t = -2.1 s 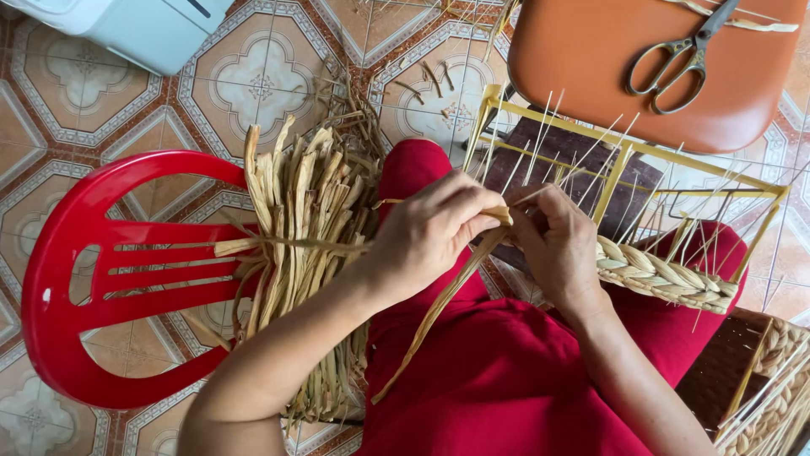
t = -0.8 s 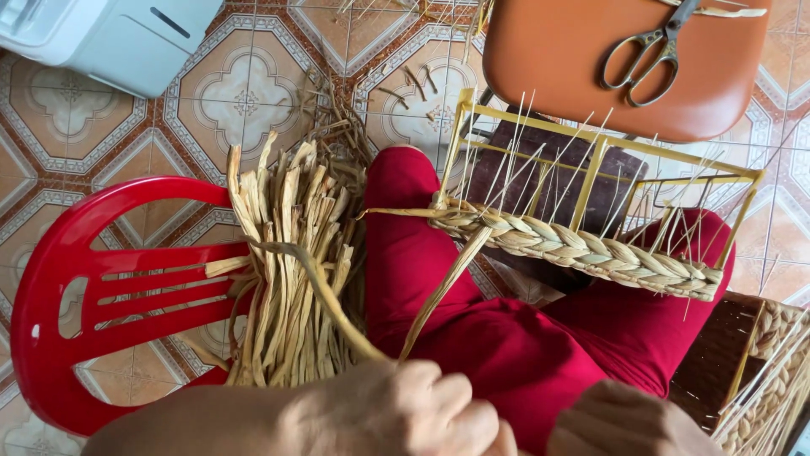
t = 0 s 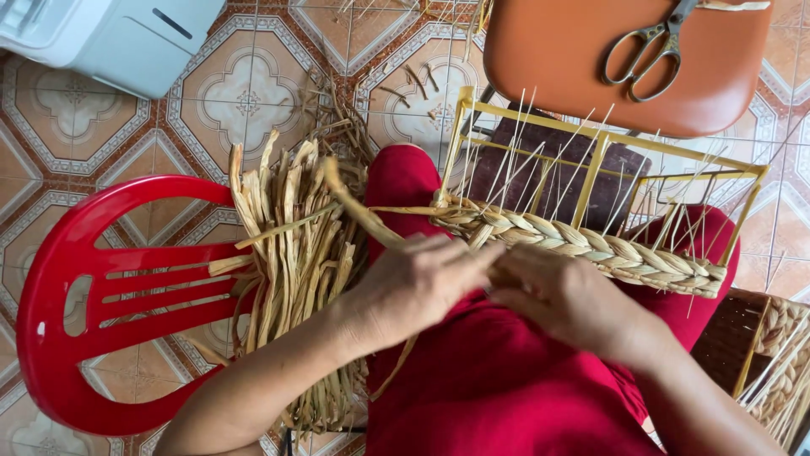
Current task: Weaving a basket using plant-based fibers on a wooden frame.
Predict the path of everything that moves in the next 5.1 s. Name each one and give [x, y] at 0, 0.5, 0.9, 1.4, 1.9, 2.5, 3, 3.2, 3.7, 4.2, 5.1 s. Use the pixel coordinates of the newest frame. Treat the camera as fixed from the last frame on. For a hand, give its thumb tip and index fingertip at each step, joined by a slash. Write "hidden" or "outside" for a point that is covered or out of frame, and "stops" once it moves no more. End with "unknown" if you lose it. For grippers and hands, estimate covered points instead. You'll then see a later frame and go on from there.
dried plant fiber strand: [377, 228] [356, 196] [365, 187] [376, 176] [366, 167] [370, 170] [336, 174] [359, 180] [350, 167] [365, 179] [406, 80]
left hand: [486, 291]/[495, 248] [472, 216]/[468, 208] [475, 230]/[474, 210] [483, 254]/[470, 191] [420, 208]/[427, 204] [472, 178]/[473, 181] [425, 212]/[417, 194] [437, 234]/[443, 208] [412, 218]/[419, 195] [346, 177]/[326, 177] [431, 185]/[444, 174]
right hand: [498, 302]/[498, 279] [500, 224]/[510, 221] [494, 247]/[503, 240] [490, 187]/[494, 182] [459, 218]/[462, 196] [486, 193]/[485, 189] [472, 197]/[474, 192] [476, 197]/[477, 174] [450, 232]/[441, 197] [441, 222]/[440, 209] [460, 204]/[457, 180]

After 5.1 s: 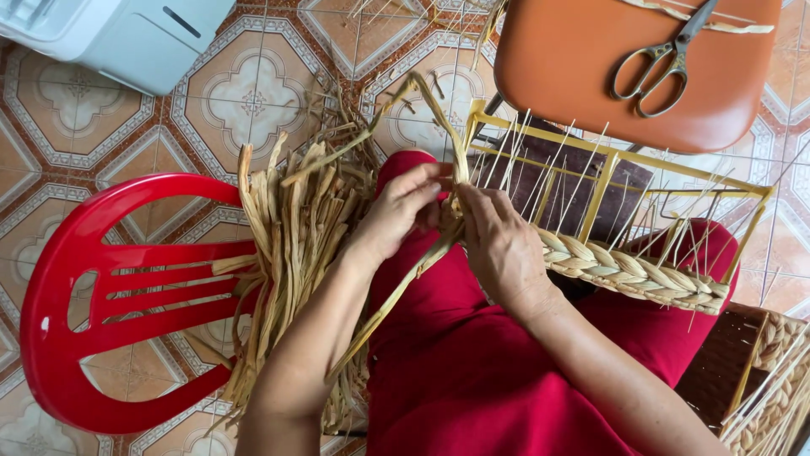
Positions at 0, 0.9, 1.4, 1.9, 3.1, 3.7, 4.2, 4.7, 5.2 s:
dried plant fiber strand: [418, 82] [499, 109] [445, 143] [462, 132] [324, 127] [395, 157] [368, 181] [455, 158] [454, 129]
left hand: [438, 188]/[451, 177] [431, 181]/[439, 181] [361, 177]/[379, 185] [339, 169]/[346, 177] [428, 263]/[415, 225] [441, 222]/[431, 219] [420, 206]/[419, 197] [431, 210]/[440, 205] [445, 237]/[447, 210]
right hand: [469, 209]/[466, 184] [572, 236]/[556, 223] [601, 242]/[588, 229] [583, 245]/[570, 233] [407, 192]/[425, 188] [414, 181]/[420, 169] [423, 187]/[421, 186] [478, 205]/[467, 179] [459, 205]/[457, 179]

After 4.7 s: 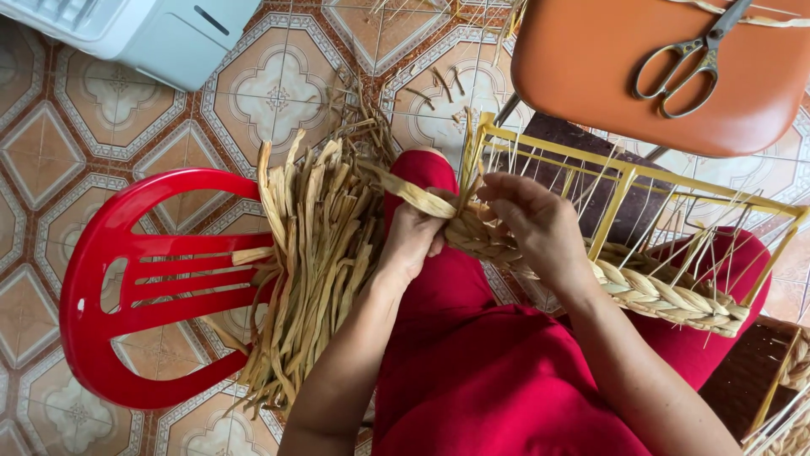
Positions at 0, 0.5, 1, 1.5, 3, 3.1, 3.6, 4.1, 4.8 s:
dried plant fiber strand: [471, 158] [471, 130] [495, 163] [536, 257] [571, 79] [471, 57] [631, 243] [681, 325] [710, 318]
left hand: [448, 209]/[456, 205] [460, 237]/[463, 210] [471, 249]/[455, 197] [435, 222]/[450, 202] [463, 214]/[463, 212] [461, 208]/[465, 210] [487, 218]/[499, 203] [483, 195]/[479, 194] [482, 210]/[486, 208]
right hand: [493, 206]/[482, 180] [474, 206]/[473, 179] [488, 213]/[490, 196] [493, 249]/[498, 243] [505, 215]/[497, 199] [488, 210]/[484, 213] [589, 259]/[601, 227] [487, 289]/[505, 221] [508, 223]/[504, 194]

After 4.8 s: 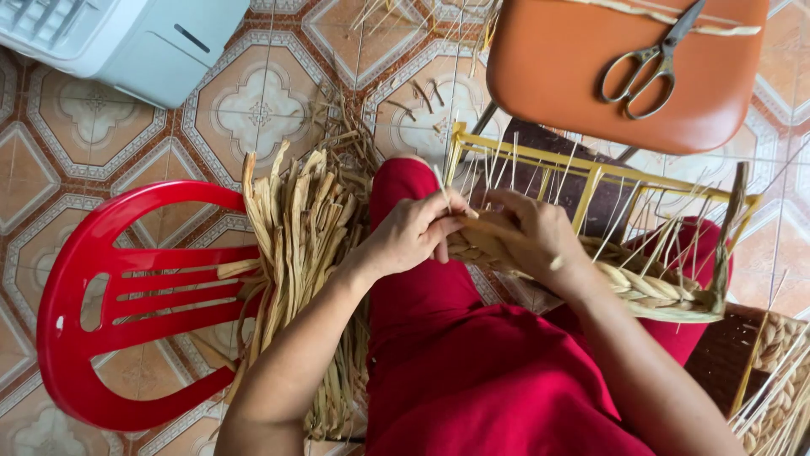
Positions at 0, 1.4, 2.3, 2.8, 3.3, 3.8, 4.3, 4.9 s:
partly woven basket on yellow frame: [581, 223] [560, 222] [564, 232] [562, 217] [559, 219] [569, 218] [569, 221] [557, 219]
dried plant fiber strand: [677, 314] [521, 271] [582, 284] [577, 237] [586, 279] [652, 283] [653, 297] [650, 295]
left hand: [461, 220]/[465, 218] [453, 206]/[453, 192] [460, 228]/[462, 227] [477, 221]/[484, 220] [457, 204]/[466, 194] [490, 218]/[495, 218] [497, 211]/[496, 213] [496, 219]/[506, 219]
right hand: [487, 232]/[482, 204] [528, 302]/[510, 272] [504, 220]/[501, 217] [539, 253]/[548, 223] [669, 351]/[641, 308] [528, 270]/[513, 251] [509, 238]/[510, 230] [540, 253]/[542, 246]

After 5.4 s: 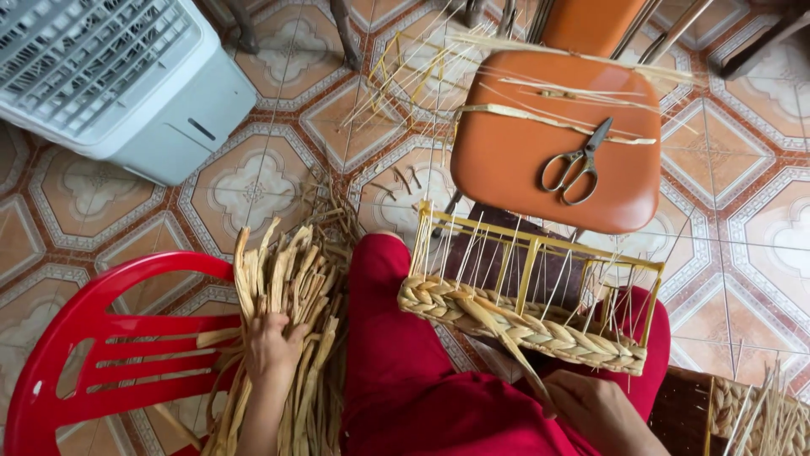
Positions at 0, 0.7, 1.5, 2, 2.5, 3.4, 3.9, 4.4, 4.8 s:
partly woven basket on yellow frame: [525, 289] [525, 289] [525, 289] [525, 294] [538, 279] [535, 282] [533, 288] stops
dried plant fiber strand: [513, 348] [541, 361] [562, 381] [575, 375] [585, 352] [615, 367] [621, 369] hidden hidden
long dried plant fiber strand: [276, 298] [263, 302] [369, 268] [638, 384] [640, 389] [643, 399] [648, 390] [624, 306] [607, 303]
left hand: [302, 326]/[284, 324] [276, 321]/[274, 315] [349, 289]/[358, 283] [463, 302]/[457, 293] [471, 276]/[460, 269] [468, 305]/[464, 302] [480, 281]/[480, 277] [496, 306]/[495, 301] [481, 298]/[482, 297]
right hand: [550, 389]/[544, 391] [567, 385]/[561, 372] [596, 345]/[604, 310] [745, 347]/[751, 349] unknown

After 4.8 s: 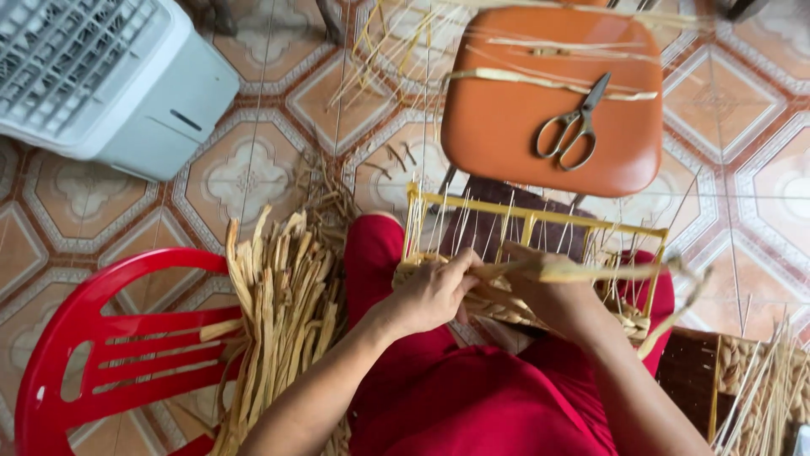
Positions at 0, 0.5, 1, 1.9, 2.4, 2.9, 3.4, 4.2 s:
long dried plant fiber strand: [607, 272] [603, 387] [574, 379] [653, 304] [596, 199] [597, 173] [521, 122] [494, 190]
left hand: [475, 278]/[476, 276] [481, 278]/[481, 282] [476, 262]/[485, 259] [513, 289]/[511, 285] [510, 279]/[501, 280] [498, 289]/[501, 293] [506, 325]/[505, 268] [500, 322]/[505, 276]
right hand: [520, 281]/[515, 260] [521, 292]/[503, 282] [615, 327]/[629, 324] [528, 283]/[533, 267] [511, 267]/[508, 257] [525, 275]/[523, 249] [543, 277]/[535, 265] [548, 309]/[542, 284]

